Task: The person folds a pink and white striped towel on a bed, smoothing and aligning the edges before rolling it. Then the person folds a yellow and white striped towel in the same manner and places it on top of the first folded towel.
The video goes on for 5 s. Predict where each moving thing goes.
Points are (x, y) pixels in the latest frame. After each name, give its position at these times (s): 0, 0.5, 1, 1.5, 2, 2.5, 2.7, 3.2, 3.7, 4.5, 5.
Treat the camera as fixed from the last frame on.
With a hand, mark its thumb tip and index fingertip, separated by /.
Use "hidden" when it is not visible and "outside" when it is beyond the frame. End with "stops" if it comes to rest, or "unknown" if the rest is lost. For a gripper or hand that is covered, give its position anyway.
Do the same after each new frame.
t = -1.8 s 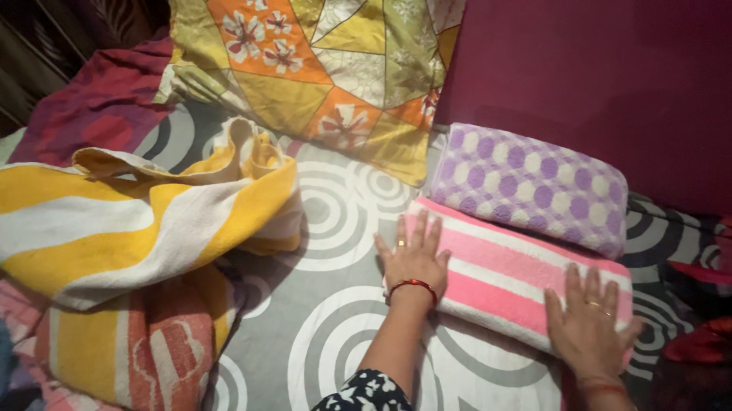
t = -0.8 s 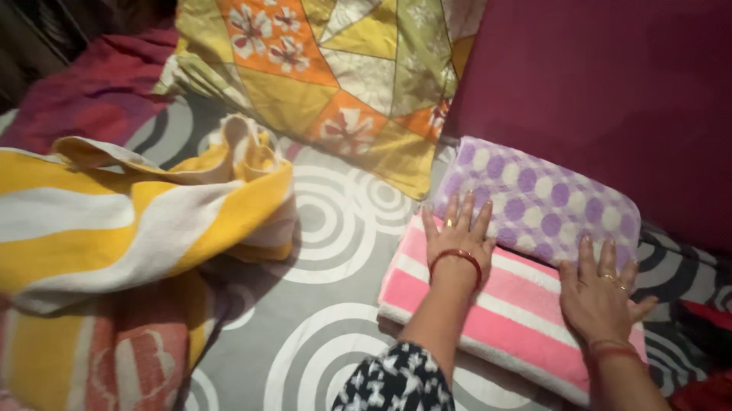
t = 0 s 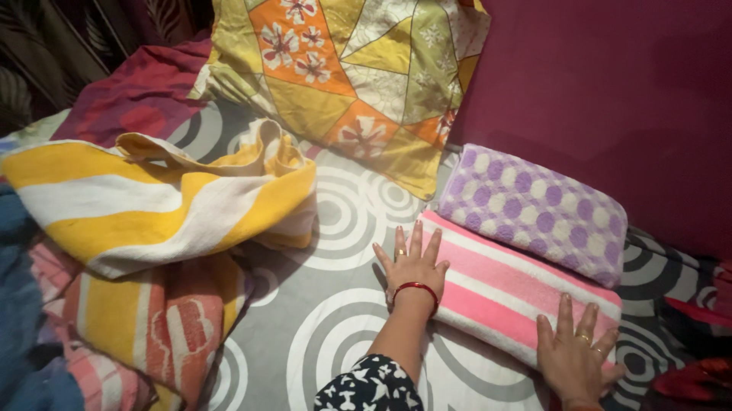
yellow and white striped towel: (183, 203) (183, 203) (197, 210) (202, 227) outside (392, 390) (422, 390) (499, 399) outside outside (433, 355)
left hand: (445, 263)/(437, 228) (423, 286)/(418, 246) (289, 233)/(288, 234) (395, 230)/(383, 226) outside (499, 402)/(474, 359) outside/(452, 364) outside/(502, 404) (485, 392)/(475, 379) (393, 357)/(395, 343) (449, 376)/(443, 351)
right hand: (539, 319)/(566, 296) (428, 275)/(452, 244) (298, 250)/(318, 210) (394, 246)/(386, 241) (623, 347)/(599, 327) outside/(554, 387) outside/(574, 401) outside/(659, 410) outside outside (441, 347)/(452, 289)

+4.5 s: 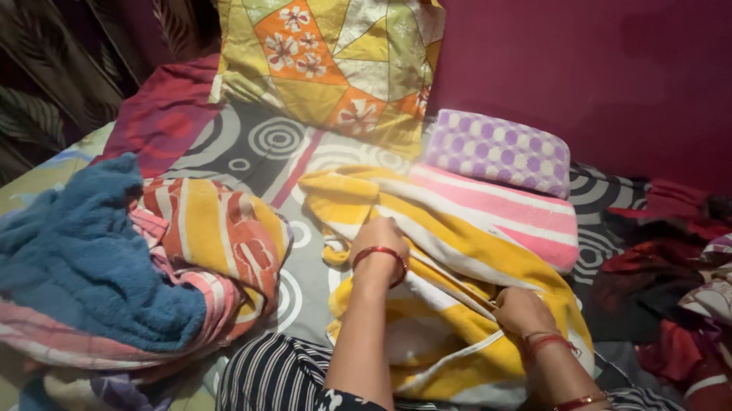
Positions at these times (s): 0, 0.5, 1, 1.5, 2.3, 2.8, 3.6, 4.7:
yellow and white striped towel: (446, 291) (424, 252) (422, 254) (479, 284) (463, 267) (516, 279) (497, 303) (508, 291)
left hand: (394, 247)/(394, 242) (438, 277)/(432, 263) (448, 320)/(448, 309) (404, 227)/(404, 230) (436, 244)/(419, 255) (416, 245)/(410, 233) (470, 266)/(467, 263) (480, 206)/(470, 182)
right hand: (498, 311)/(497, 308) (430, 255)/(432, 212) (486, 188)/(478, 183) (596, 311)/(598, 302) (439, 269)/(440, 240) (668, 255)/(674, 249) (505, 272)/(537, 249) (590, 253)/(588, 235)

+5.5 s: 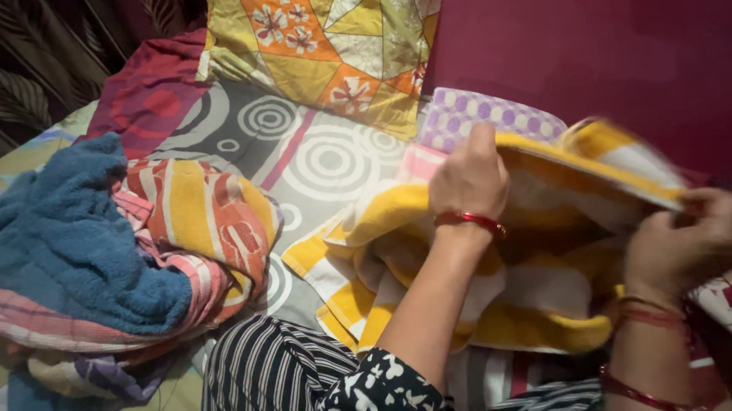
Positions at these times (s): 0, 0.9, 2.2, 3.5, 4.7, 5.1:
yellow and white striped towel: (503, 251) (470, 259) (441, 261) (451, 249) (474, 254) (414, 265)
left hand: (487, 147)/(486, 141) (458, 197)/(451, 196) (506, 240)/(513, 225) (541, 219)/(528, 191) (443, 192)/(443, 192) (498, 205)/(494, 198)
right hand: (671, 224)/(674, 208) (508, 231)/(513, 215) (513, 245)/(514, 238) (518, 248)/(532, 211) (567, 200)/(569, 200) (502, 233)/(516, 201)

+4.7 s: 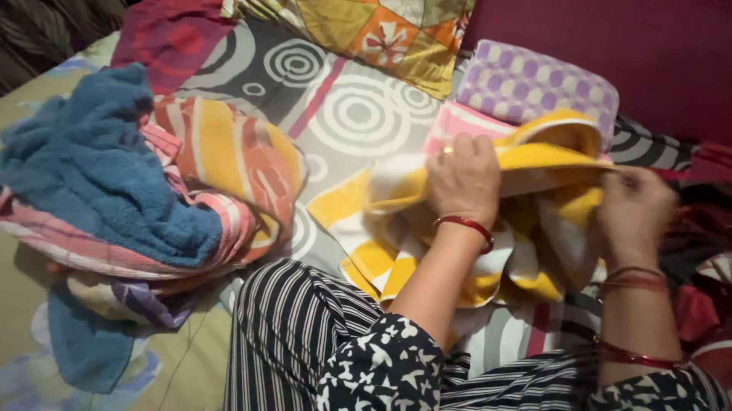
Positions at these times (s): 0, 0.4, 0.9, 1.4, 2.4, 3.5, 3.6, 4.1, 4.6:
yellow and white striped towel: (503, 223) (440, 228) (510, 233) (473, 241) (514, 276) (506, 269) (507, 270) (510, 256) (468, 209)
left hand: (481, 153)/(481, 153) (540, 170)/(535, 163) (491, 170)/(492, 171) (574, 198)/(568, 192) (558, 194)/(560, 188) (505, 249)/(493, 233) (500, 266)/(489, 246) (519, 185)/(526, 166) (538, 176)/(528, 173)
right hand: (611, 174)/(612, 174) (538, 201)/(558, 169) (665, 195)/(662, 188) (564, 205)/(560, 194) (565, 202)/(567, 199) (528, 261)/(544, 250) (523, 267)/(540, 252) (572, 205)/(574, 194) (602, 197)/(598, 196)

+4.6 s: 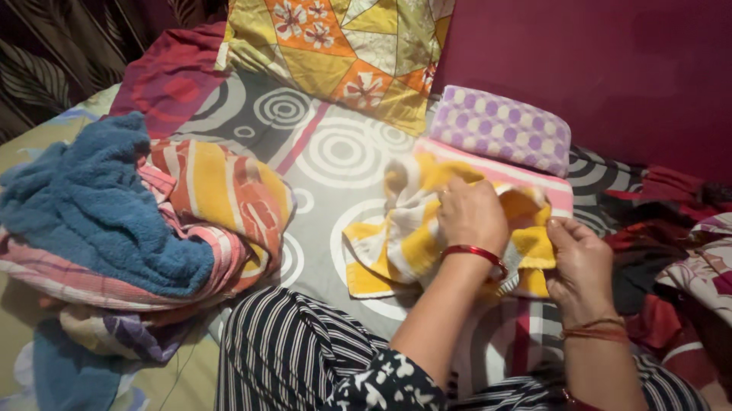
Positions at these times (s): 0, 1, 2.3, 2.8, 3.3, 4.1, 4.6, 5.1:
yellow and white striped towel: (440, 234) (439, 235) (434, 233) (435, 229) (437, 231) (432, 230) (427, 231) (513, 180)
left hand: (495, 201)/(487, 199) (507, 224)/(509, 206) (505, 240)/(514, 227) (507, 230)/(508, 226) (513, 234)/(510, 227) (517, 215)/(506, 205) (526, 200)/(512, 186) (507, 32)/(520, 12)
right hand: (552, 217)/(549, 217) (521, 238)/(518, 228) (515, 243)/(516, 237) (520, 234)/(523, 230) (526, 229)/(528, 231) (513, 239)/(507, 224) (523, 218)/(516, 226) (607, 132)/(602, 126)

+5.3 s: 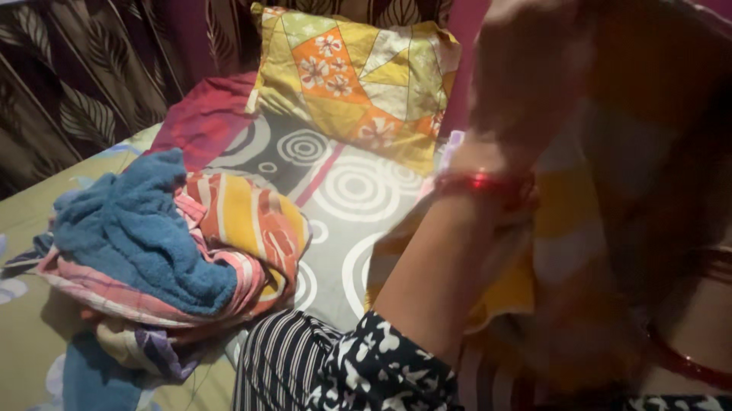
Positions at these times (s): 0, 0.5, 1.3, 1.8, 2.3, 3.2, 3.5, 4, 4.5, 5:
yellow and white striped towel: (566, 211) (519, 324) (515, 335) (515, 334) (512, 332) stops
left hand: (566, 29)/(581, 5) (485, 228)/(476, 216) (512, 270)/(517, 254) (476, 234)/(476, 240) (452, 253)/(453, 232) (470, 262)/(463, 234) (497, 284)/(491, 256) (461, 228)/(454, 224) (428, 220)/(421, 204) (499, 267)/(485, 260)
right hand: (575, 177)/(572, 171) (567, 273)/(573, 262) (539, 278)/(537, 260) (542, 280)/(540, 268) (538, 282)/(535, 272) (545, 281)/(535, 257) (538, 284)/(525, 259) (574, 295)/(571, 277) (591, 286)/(595, 276) (518, 281)/(524, 281)

